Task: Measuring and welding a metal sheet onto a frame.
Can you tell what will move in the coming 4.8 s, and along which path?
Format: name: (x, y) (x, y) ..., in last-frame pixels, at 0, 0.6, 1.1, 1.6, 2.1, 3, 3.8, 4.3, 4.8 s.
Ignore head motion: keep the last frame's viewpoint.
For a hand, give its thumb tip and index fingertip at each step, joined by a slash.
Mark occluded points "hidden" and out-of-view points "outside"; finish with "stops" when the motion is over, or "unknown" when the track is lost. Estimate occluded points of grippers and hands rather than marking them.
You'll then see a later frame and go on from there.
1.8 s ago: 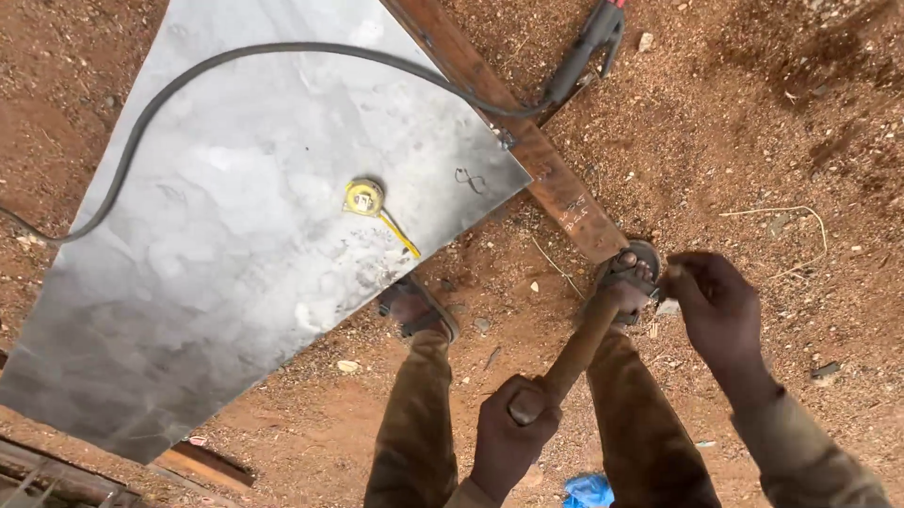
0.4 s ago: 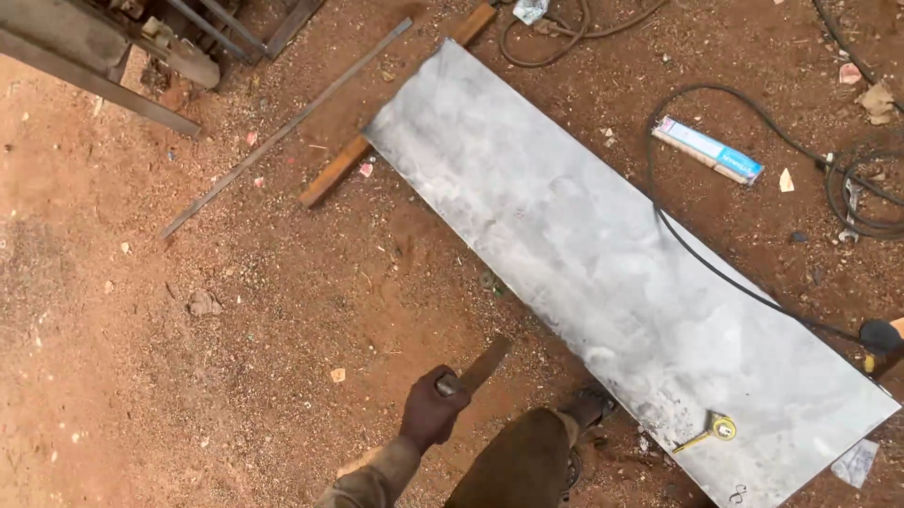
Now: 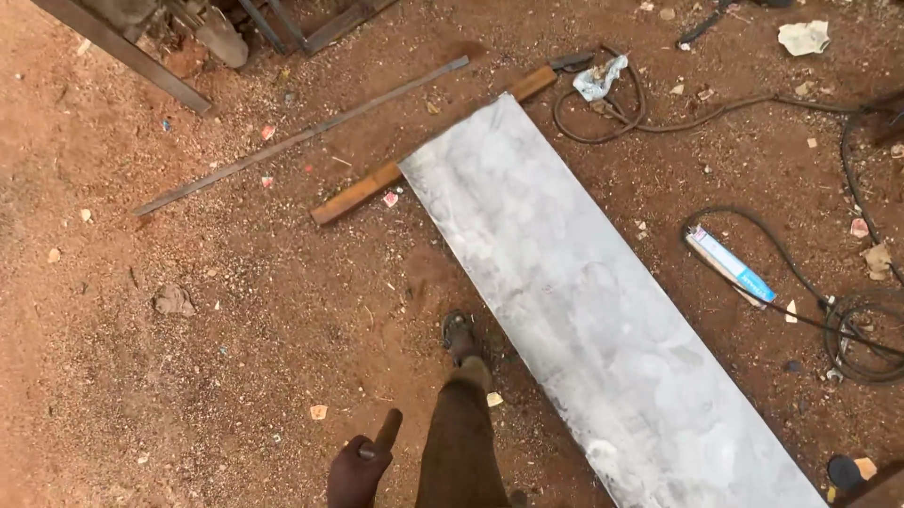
wooden-handled hammer: (383, 436) (461, 163) (537, 92) (534, 77) (526, 71) stops
red and black welding electrode holder: hidden (800, 130) (579, 107) (553, 95) stops
left hand: (384, 455)/(372, 458) (462, 180)/(453, 180) (544, 100)/(537, 103) (544, 82)/(535, 86) (536, 75)/(526, 80) (545, 71)/(527, 73) stops

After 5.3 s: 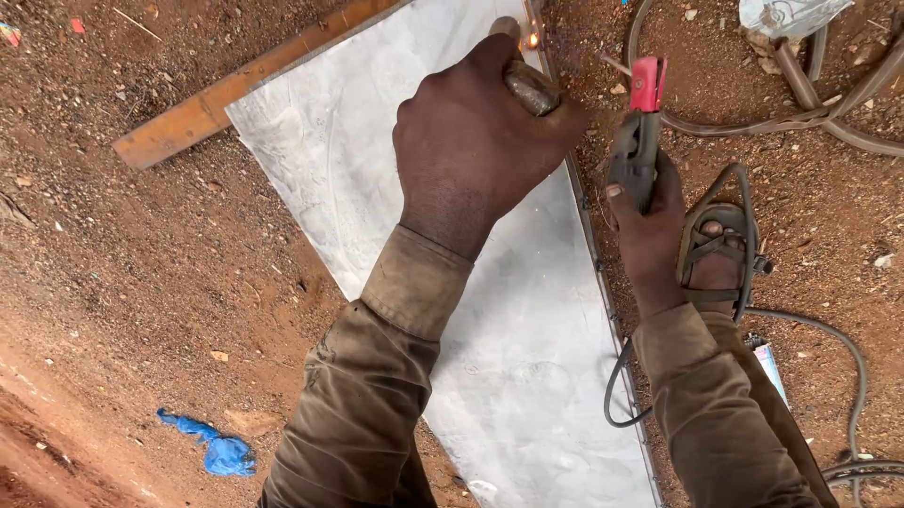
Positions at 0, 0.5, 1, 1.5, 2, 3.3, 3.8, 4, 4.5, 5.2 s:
wooden-handled hammer: (523, 78) (529, 173) (551, 219) (546, 218) (540, 222) (553, 311) (620, 304) (625, 298) (620, 300) (613, 302)
red and black welding electrode holder: (640, 131) (604, 212) (597, 194) (597, 198) (593, 200) (641, 281) (620, 262) (621, 255) (614, 252) (611, 255)
left hand: (581, 101)/(523, 64) (574, 244)/(547, 230) (586, 284)/(560, 271) (584, 282)/(555, 230) (584, 287)/(552, 263) (557, 382)/(546, 376) (621, 356)/(609, 335) (627, 351)/(612, 342) (629, 353)/(613, 341) (635, 359)/(614, 326)
right hand: (611, 186)/(640, 147) (575, 257)/(601, 231) (565, 242)/(600, 214) (568, 245)/(601, 216) (564, 248)/(598, 225) (618, 321)/(651, 285) (594, 306)/(635, 261) (594, 302)/(635, 255) stops

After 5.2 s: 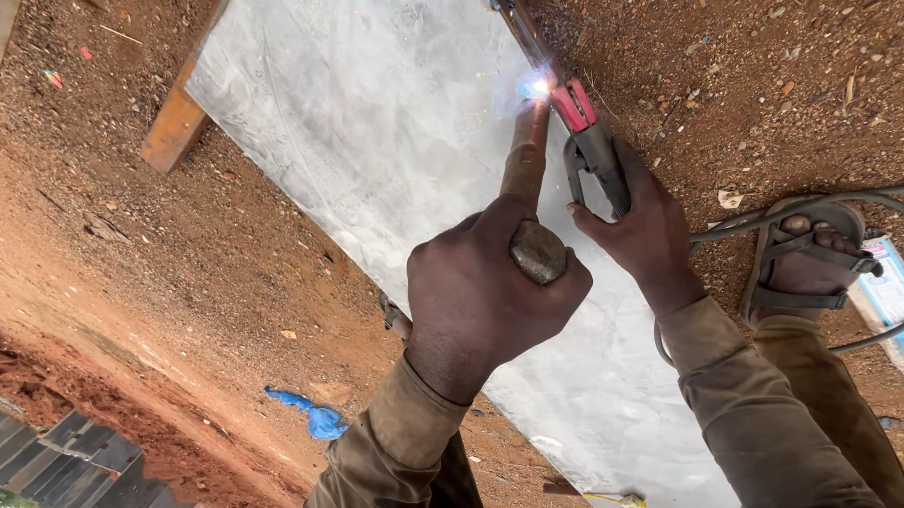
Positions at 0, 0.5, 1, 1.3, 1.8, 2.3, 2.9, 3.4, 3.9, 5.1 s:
wooden-handled hammer: (524, 181) (519, 187) (521, 194) (529, 200) (572, 295) (574, 284) (568, 283) (562, 282) (569, 277) (647, 364)
red and black welding electrode holder: (590, 144) (593, 145) (603, 143) (660, 212) (629, 229) (623, 226) (624, 224) (624, 224) (806, 244) (688, 277)
left hand: (565, 252)/(533, 214) (562, 261)/(532, 232) (560, 261)/(528, 229) (556, 273)/(536, 245) (602, 380)/(580, 378) (610, 367)/(581, 359) (610, 364)/(580, 354) (604, 361)/(574, 350) (608, 342)/(582, 283) (652, 428)/(635, 392)
right hand: (572, 210)/(619, 133) (572, 209)/(615, 135) (580, 204)/(625, 135) (629, 260)/(678, 212) (600, 280)/(647, 230) (592, 274)/(639, 222) (592, 273)/(638, 222) (594, 273)/(640, 224) (779, 243)/(828, 207) (666, 325)/(706, 275)

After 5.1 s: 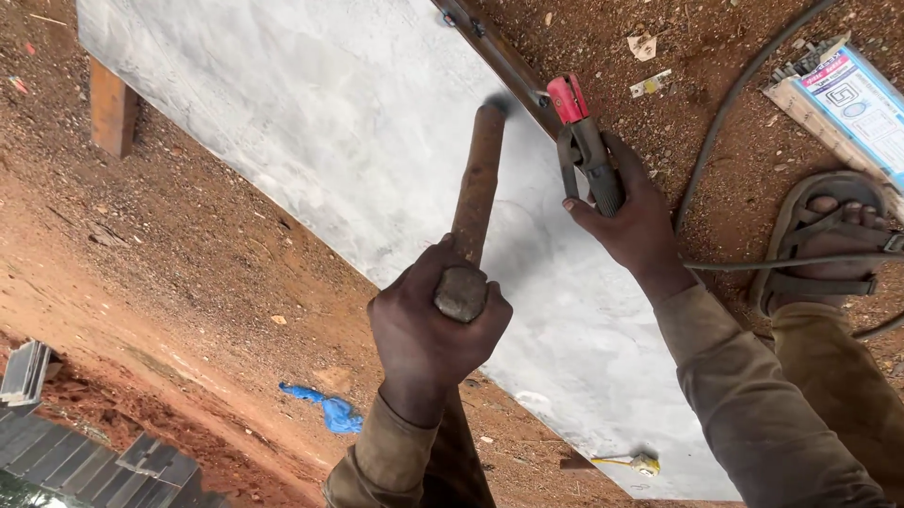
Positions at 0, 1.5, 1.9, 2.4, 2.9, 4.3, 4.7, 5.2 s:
wooden-handled hammer: (475, 205) (461, 214) (461, 216) (518, 281) (533, 280) (529, 290) (537, 280) (548, 295)
red and black welding electrode holder: (585, 143) (561, 147) (639, 161) (631, 234) (613, 217) (610, 221) (658, 212) outside
left hand: (491, 283)/(468, 243) (487, 285)/(464, 261) (486, 283)/(460, 248) (549, 362)/(529, 352) (556, 351)/(535, 336) (555, 357)/(529, 343) (558, 352)/(536, 322) (581, 353)/(559, 315)
right hand: (569, 205)/(607, 137) (545, 210)/(578, 134) (599, 224)/(642, 165) (605, 284)/(649, 235) (584, 270)/(625, 218) (580, 272)/(619, 224) (615, 263)/(669, 216) outside

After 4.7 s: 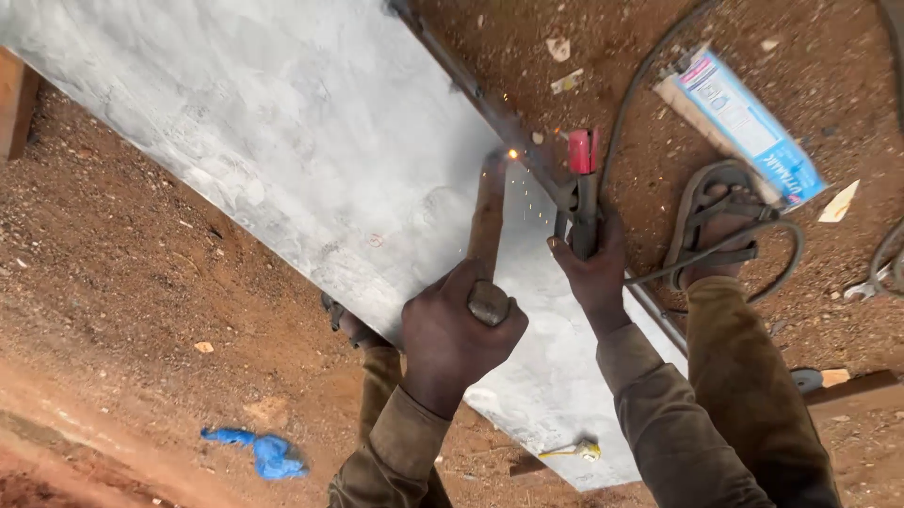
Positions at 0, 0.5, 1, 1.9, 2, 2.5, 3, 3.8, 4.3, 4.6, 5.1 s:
wooden-handled hammer: (486, 236) (496, 250) (489, 255) (547, 330) (545, 328) (544, 326) (543, 326) (550, 334) (599, 372) stops
red and black welding electrode holder: (582, 192) (862, 303) (816, 384) (594, 246) (594, 242) (588, 244) (585, 249) (646, 299) (621, 302) stops
left hand: (507, 299)/(487, 274) (527, 301)/(506, 270) (515, 293)/(496, 263) (577, 380)/(554, 369) (571, 375)/(548, 365) (571, 373)/(547, 357) (576, 377)/(550, 363) (574, 396)/(556, 365) (619, 443)/(603, 428) (609, 436)/(595, 422) (616, 439)/(599, 429)
right hand: (549, 239)/(591, 196) (858, 381)/outside (728, 429)/(761, 402) (579, 290)/(608, 246) (580, 284)/(608, 240) (577, 285)/(602, 238) (571, 291)/(598, 242) (625, 332)/(656, 306) (600, 338)/(633, 300) stops

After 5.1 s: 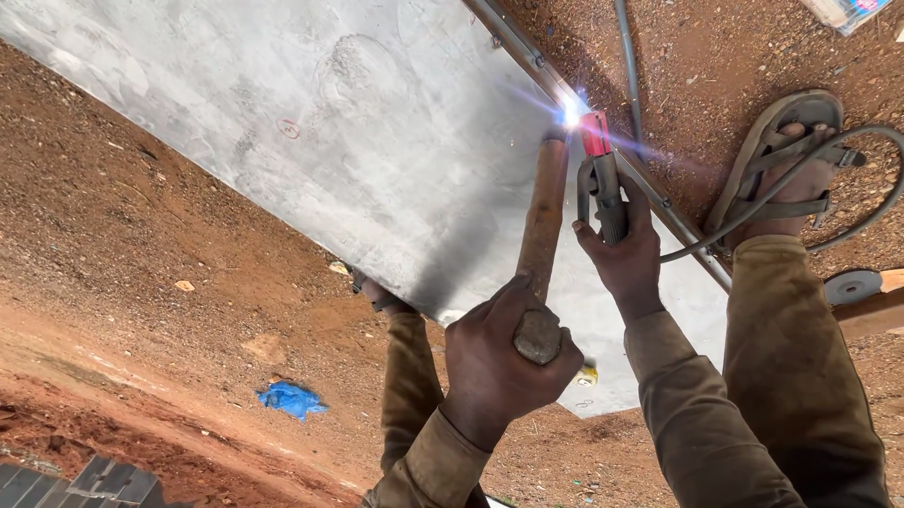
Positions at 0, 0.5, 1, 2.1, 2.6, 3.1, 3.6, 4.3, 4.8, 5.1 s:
wooden-handled hammer: (541, 243) (541, 244) (563, 253) (623, 279) (620, 283) (614, 283) (620, 291) (657, 329) stops
red and black welding electrode holder: (603, 175) (605, 174) (670, 242) (636, 219) (636, 221) (657, 222) (704, 243) (679, 254) (673, 260) (673, 261)
left hand: (565, 331)/(542, 320) (572, 331)/(544, 320) (601, 343)/(575, 334) (661, 370)/(630, 358) (664, 369)/(638, 327) (652, 369)/(623, 358) (633, 362)/(615, 336) (670, 409)/(651, 362) (669, 412)/(650, 367) (671, 413)/(652, 376)
right hand: (577, 227)/(620, 173) (575, 226)/(615, 173) (641, 271)/(674, 246) (611, 264)/(649, 225) (611, 264)/(648, 228) (629, 260)/(669, 228) (679, 277)/(706, 250) (659, 294)/(693, 259) (655, 296)/(685, 266) (654, 299)/(685, 269)

